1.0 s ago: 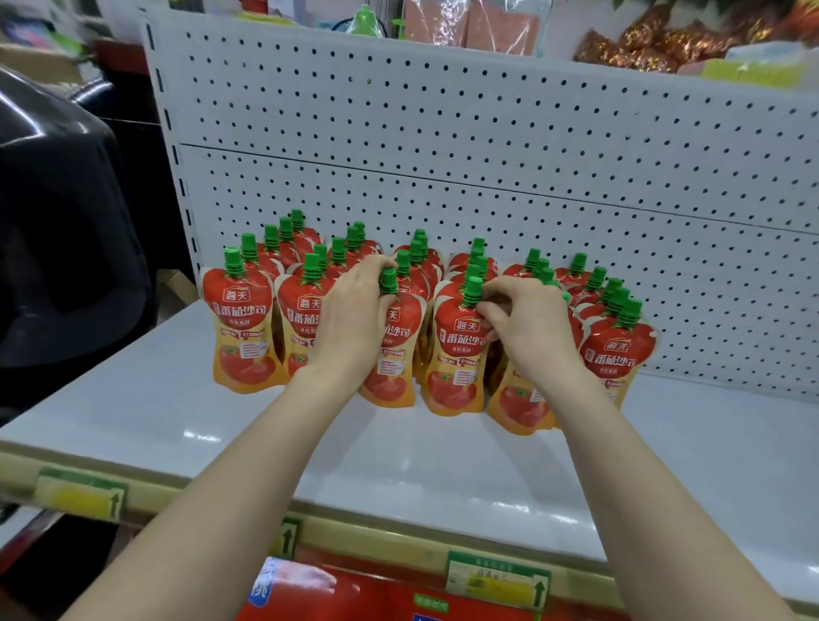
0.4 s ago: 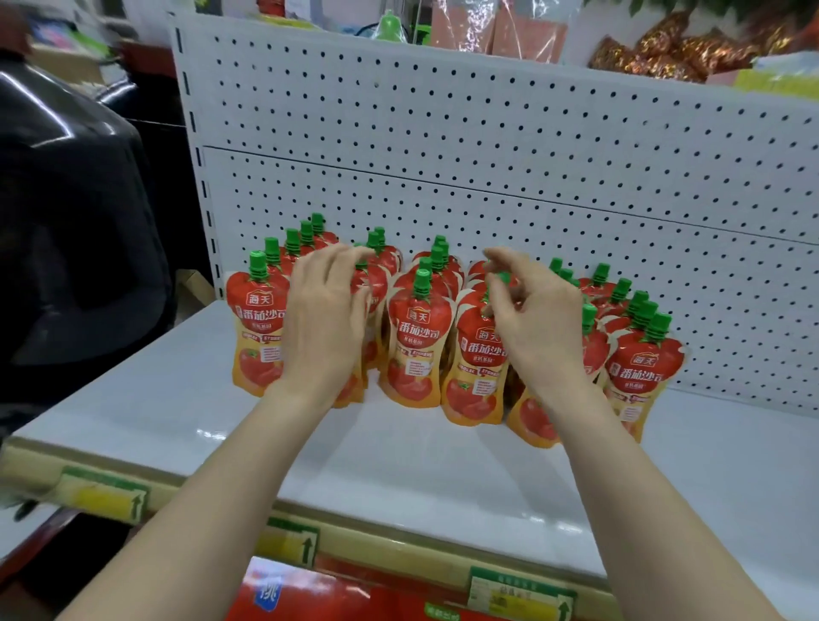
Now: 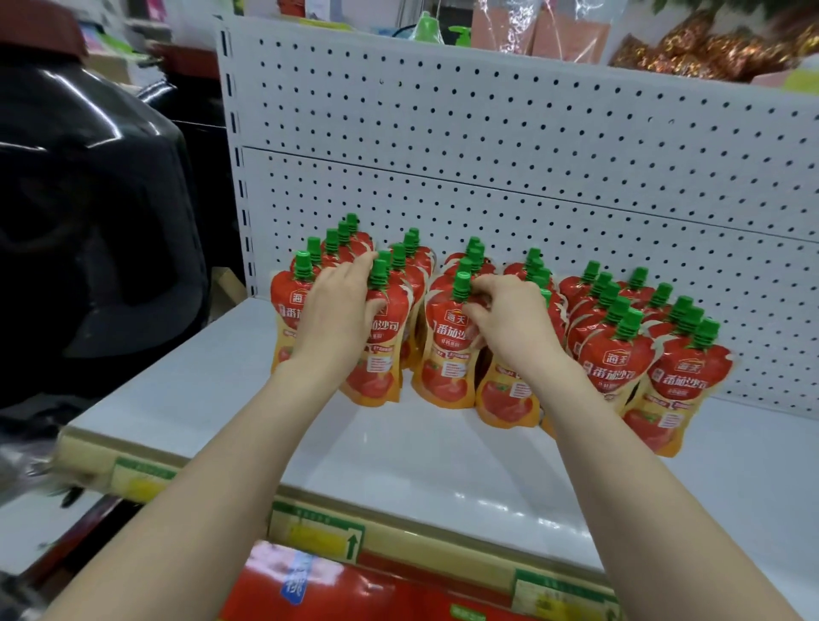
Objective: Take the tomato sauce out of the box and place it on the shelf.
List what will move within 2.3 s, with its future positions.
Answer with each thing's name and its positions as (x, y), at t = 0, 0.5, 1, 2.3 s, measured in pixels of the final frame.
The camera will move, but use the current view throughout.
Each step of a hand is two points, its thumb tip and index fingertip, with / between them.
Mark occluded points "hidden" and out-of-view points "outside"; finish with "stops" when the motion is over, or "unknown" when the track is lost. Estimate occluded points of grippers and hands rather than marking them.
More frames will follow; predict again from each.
left hand: (385, 295)/(369, 243) (390, 288)/(380, 239) (317, 284)/(311, 238) (320, 269)/(320, 236)
right hand: (470, 302)/(462, 298) (470, 301)/(464, 298) (452, 256)/(453, 247) (417, 257)/(420, 260)

